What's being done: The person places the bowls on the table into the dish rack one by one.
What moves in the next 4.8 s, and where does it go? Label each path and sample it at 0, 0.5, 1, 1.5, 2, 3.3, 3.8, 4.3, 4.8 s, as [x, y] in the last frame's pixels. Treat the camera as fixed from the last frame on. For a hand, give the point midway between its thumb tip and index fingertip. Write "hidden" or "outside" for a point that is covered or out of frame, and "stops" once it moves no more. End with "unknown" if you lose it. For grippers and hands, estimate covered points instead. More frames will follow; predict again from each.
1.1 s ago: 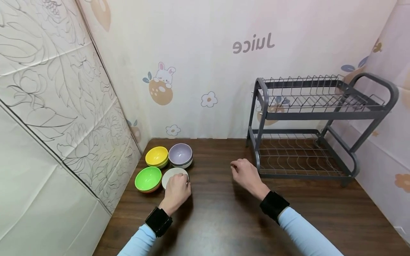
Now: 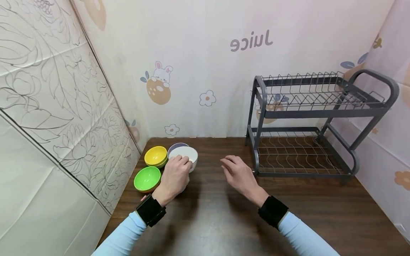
white ribbed bowl: [184, 158] [208, 157] [214, 159] [229, 155] [241, 156] [276, 138] [269, 133] [263, 134] [262, 135]
left hand: [194, 168] [215, 169] [223, 170] [235, 169] [241, 167] stops
right hand: [228, 165] [226, 168] [228, 174] [241, 172] [253, 173] [292, 140] [285, 130] [278, 129] [276, 131]

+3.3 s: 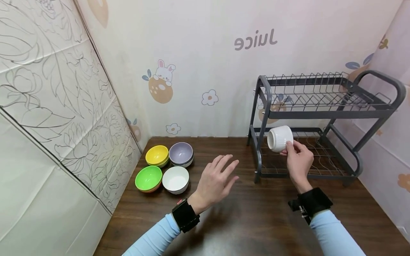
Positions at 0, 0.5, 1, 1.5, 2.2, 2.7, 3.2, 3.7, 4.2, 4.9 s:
white ribbed bowl: [280, 139] [272, 134] [266, 135] stops
left hand: [245, 170] [246, 169] [244, 168] [243, 168] [243, 167] [243, 168] [244, 167] [241, 168] [226, 173] [164, 181]
right hand: [296, 141] [288, 130] [281, 129] [279, 131] [278, 131] [278, 131] [280, 130] [279, 145] [249, 169] [244, 172]

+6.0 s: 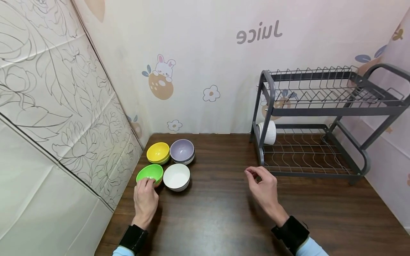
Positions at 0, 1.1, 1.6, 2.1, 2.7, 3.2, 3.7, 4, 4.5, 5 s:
green bowl: [150, 175] [162, 161] [175, 158] [187, 156] [200, 154] [212, 153] [229, 152] [235, 152] [241, 155] [256, 154]
left hand: [159, 185] [170, 173] [182, 171] [193, 169] [204, 168] [214, 168] [231, 167] [238, 167] [246, 170] [257, 166]
right hand: [253, 173] [255, 175] [255, 175] [255, 175] [255, 174] [256, 174] [250, 171] [254, 170] [260, 172] [271, 170]

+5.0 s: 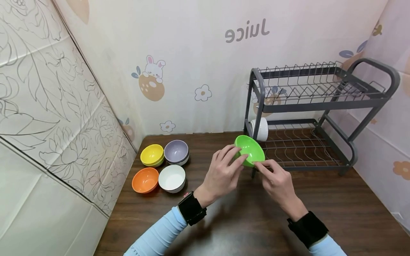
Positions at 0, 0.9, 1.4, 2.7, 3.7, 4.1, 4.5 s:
green bowl: [249, 151] [278, 130] [276, 126] [276, 127] [272, 128] stops
right hand: [265, 166] [297, 138] [295, 130] [293, 123] [286, 126] [286, 127] [289, 126]

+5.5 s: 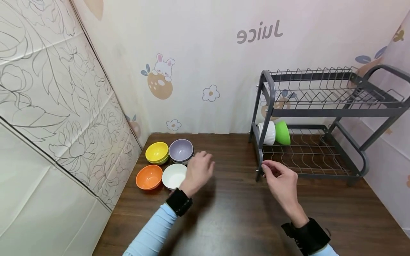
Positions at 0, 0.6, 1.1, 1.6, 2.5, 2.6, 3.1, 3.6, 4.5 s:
purple bowl: [181, 149] [181, 148] [182, 148] [182, 149] [188, 143] [190, 143] [200, 143] [212, 147] [231, 153]
left hand: [219, 162] [192, 159] [192, 160] [190, 158] [195, 152] [197, 152] [205, 153] [217, 160] [233, 167]
right hand: [270, 165] [263, 170] [263, 171] [261, 171] [258, 173] [257, 174] [253, 176] [252, 177] [256, 171]

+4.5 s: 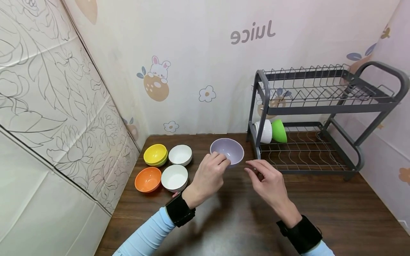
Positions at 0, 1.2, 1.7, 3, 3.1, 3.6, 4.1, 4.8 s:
purple bowl: [227, 151] [247, 156] [262, 152] [292, 133] [293, 133] [294, 130] [300, 125] [296, 129]
left hand: [231, 166] [250, 169] [260, 159] [267, 157] [268, 157] [267, 160] [265, 163] [265, 166]
right hand: [253, 169] [262, 173] [278, 168] [311, 143] [311, 140] [315, 132] [322, 122] [313, 123]

